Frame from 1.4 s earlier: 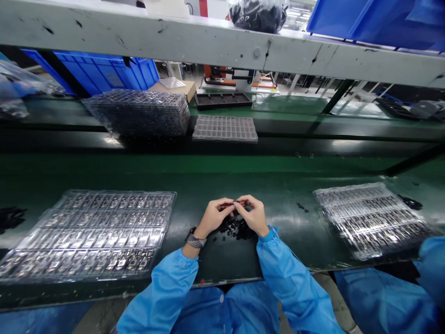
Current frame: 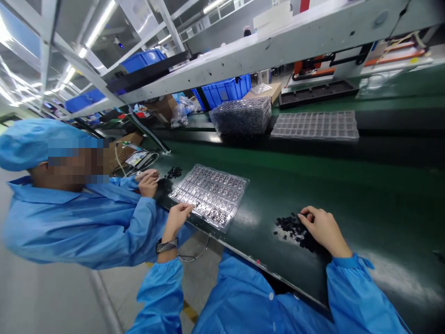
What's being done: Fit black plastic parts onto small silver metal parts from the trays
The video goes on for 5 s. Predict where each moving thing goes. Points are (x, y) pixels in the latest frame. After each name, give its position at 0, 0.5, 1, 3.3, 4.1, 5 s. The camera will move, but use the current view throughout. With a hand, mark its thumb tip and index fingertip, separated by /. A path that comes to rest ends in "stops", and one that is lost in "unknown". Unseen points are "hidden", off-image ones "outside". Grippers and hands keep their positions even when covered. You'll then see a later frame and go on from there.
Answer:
small silver metal part: hidden hidden hidden (333, 140) (298, 190) (306, 199)
left hand: (197, 203)/(192, 209) (204, 210)/(202, 214) (205, 204)/(201, 206) (334, 143)/(337, 140) (297, 193)/(296, 193) (304, 201)/(302, 201)
right hand: (299, 214)/(301, 216) (300, 212)/(301, 216) (301, 216)/(298, 218) (299, 206)/(294, 199) (307, 200)/(315, 199) (310, 201)/(313, 201)

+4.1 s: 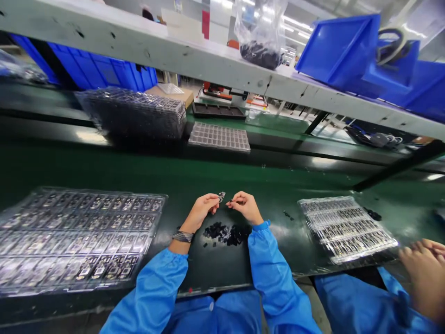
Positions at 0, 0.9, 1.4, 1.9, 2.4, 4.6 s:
small silver metal part: (221, 197) (227, 203) (227, 205) (227, 205) (227, 206) hidden
left hand: (221, 200)/(220, 200) (227, 206)/(225, 206) (227, 208)/(225, 208) (227, 208)/(225, 208) (228, 208)/(226, 208) (227, 241)/(217, 242)
right hand: (229, 204)/(234, 201) (230, 204)/(232, 203) (230, 205)/(231, 204) (229, 202)/(231, 200) (228, 202)/(230, 207) (217, 225)/(215, 225)

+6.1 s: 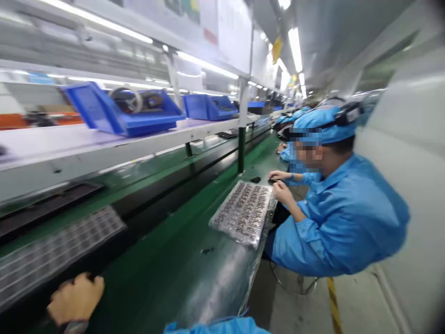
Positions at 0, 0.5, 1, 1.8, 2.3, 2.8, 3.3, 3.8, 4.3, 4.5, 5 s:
small silver metal part: hidden hidden hidden (92, 317) outside outside outside outside outside outside outside
left hand: (108, 266)/(108, 267) (141, 234)/(139, 243) (138, 248)/(132, 247) (85, 322)/(96, 311) outside outside outside outside outside outside outside

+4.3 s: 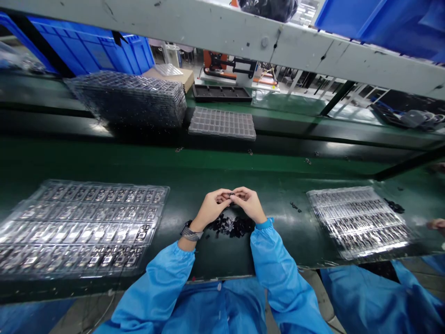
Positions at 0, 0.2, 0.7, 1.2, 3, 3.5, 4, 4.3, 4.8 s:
small silver metal part: (231, 194) (231, 195) (231, 193) (159, 202) hidden hidden hidden hidden hidden
left hand: (233, 201)/(233, 194) (233, 201)/(232, 192) (233, 199)/(231, 190) (157, 204)/(156, 192) unknown
right hand: (231, 197)/(232, 194) (234, 193)/(232, 197) (240, 187)/(231, 193) (231, 205)/(230, 204) (222, 195)/(227, 193) unknown

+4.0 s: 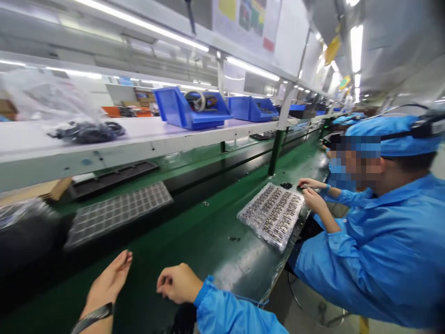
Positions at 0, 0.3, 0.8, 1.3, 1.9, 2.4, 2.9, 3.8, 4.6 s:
right hand: (157, 295)/(157, 295) (158, 297)/(159, 295) (156, 299)/(160, 295) (152, 301)/(157, 299) (150, 300)/(156, 297) (149, 300)/(157, 296) (150, 299)/(158, 295) (148, 299)/(155, 293) (146, 299)/(153, 305)

